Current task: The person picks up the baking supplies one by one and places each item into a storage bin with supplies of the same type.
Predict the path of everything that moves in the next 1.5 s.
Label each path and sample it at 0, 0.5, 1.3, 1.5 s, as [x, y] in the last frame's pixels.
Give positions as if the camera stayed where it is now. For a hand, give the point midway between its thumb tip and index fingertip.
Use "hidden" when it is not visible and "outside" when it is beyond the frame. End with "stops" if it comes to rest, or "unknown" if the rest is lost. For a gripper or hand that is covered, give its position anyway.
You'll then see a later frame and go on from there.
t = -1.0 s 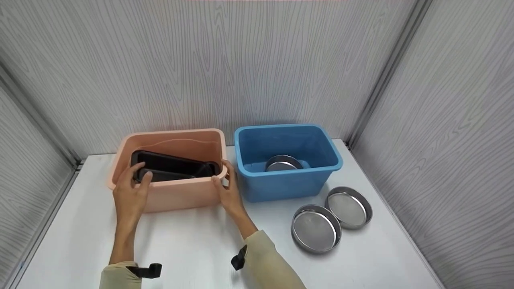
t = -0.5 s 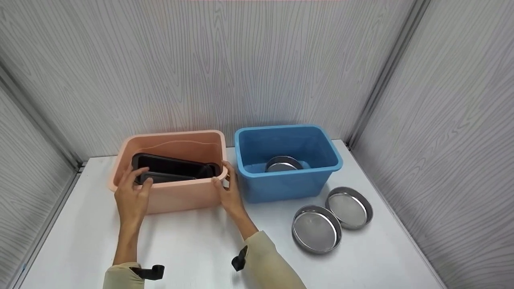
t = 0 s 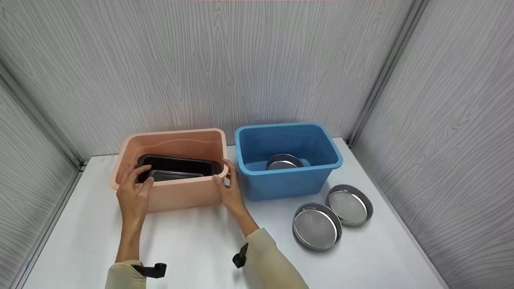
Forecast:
left hand: [148, 169] [159, 178] [208, 181] [222, 180]
right hand: [216, 163] [217, 162] [229, 178] [239, 181]

